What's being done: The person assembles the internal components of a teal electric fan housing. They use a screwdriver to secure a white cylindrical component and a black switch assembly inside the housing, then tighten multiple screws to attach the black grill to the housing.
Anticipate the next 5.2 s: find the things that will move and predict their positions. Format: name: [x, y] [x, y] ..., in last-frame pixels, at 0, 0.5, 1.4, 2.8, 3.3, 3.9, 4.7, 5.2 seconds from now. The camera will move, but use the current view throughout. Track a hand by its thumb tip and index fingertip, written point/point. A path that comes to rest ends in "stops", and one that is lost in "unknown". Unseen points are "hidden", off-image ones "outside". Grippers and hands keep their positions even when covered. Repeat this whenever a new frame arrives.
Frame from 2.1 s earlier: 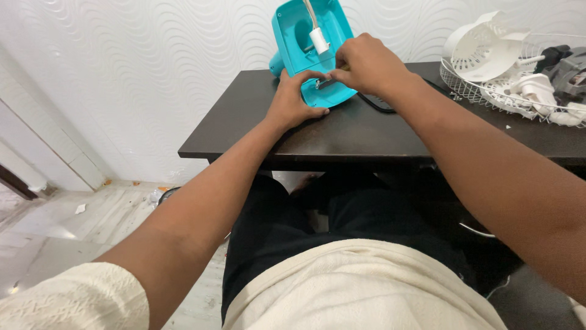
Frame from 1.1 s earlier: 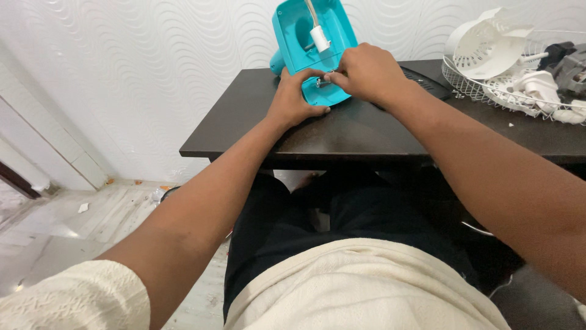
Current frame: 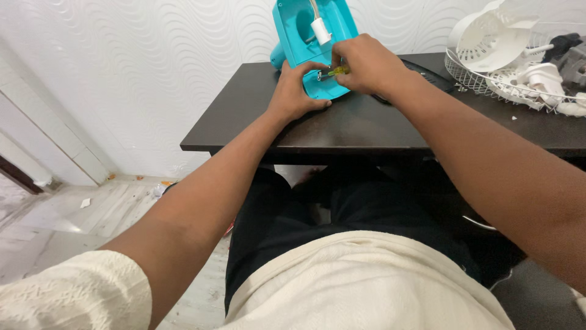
yellow-handled screwdriver: [337, 72] [339, 72] [330, 75] [350, 74] [420, 79] [416, 81] [370, 63] [351, 64]
teal fan housing: [315, 42] [316, 42] [314, 42] [315, 43] [301, 46] [299, 42] [305, 45] [306, 44]
small silver screw: hidden hidden hidden hidden hidden [401, 98] [353, 77] [333, 75]
left hand: [327, 107]/[325, 67] [327, 107]/[325, 67] [327, 108]/[323, 69] [310, 112]/[314, 72] [292, 69]/[283, 44] [318, 94]/[323, 64] [321, 85]/[327, 70] [322, 81]/[329, 70]
right hand: [339, 79]/[338, 66] [338, 80]/[338, 66] [330, 72]/[342, 76] [354, 79]/[360, 79] [402, 95]/[413, 86] [404, 101]/[407, 94] [353, 77]/[358, 68] [336, 74]/[339, 69]

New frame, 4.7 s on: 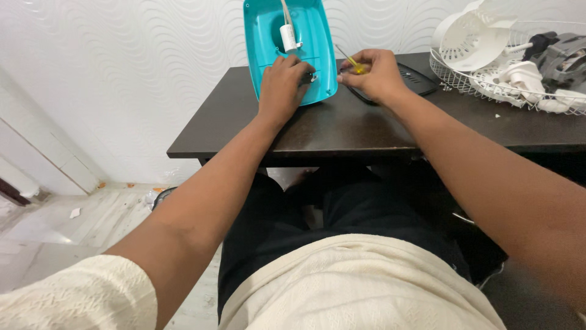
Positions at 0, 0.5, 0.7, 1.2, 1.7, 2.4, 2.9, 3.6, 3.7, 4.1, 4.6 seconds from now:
yellow-handled screwdriver: [354, 64] [336, 65] [335, 66] [336, 66] [331, 67] [328, 68] stops
small silver screw: [339, 78] [319, 76] [316, 76] [322, 76] [318, 77] stops
left hand: [307, 87]/[312, 72] [308, 83]/[314, 72] [309, 82]/[313, 72] [308, 84]/[314, 73] [308, 84]/[314, 71] [309, 83]/[315, 72] [310, 83]/[314, 71] [309, 84]/[313, 72] [309, 84]/[313, 71] [313, 83]/[313, 69] [316, 79]/[311, 71]
right hand: [339, 78]/[343, 69] [322, 76]/[324, 70] [320, 77]/[323, 71] [324, 77]/[325, 73] [319, 79]/[322, 76] [320, 76]/[325, 71] [319, 77]/[324, 72] [318, 78]/[323, 70] [317, 78]/[324, 72] [316, 77]/[325, 70] [320, 75]/[324, 69]

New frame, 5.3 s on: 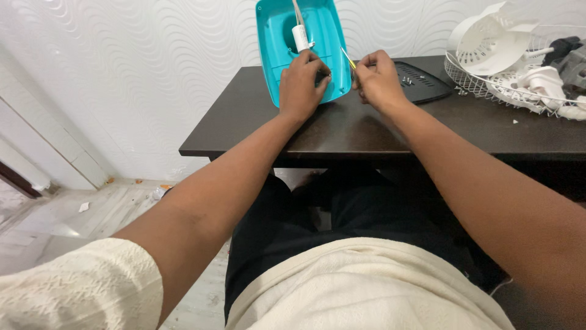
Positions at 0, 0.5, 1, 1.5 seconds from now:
right hand: [355, 71]/[360, 65] [354, 67]/[352, 68] [347, 67]/[348, 69] [340, 73]/[354, 68]

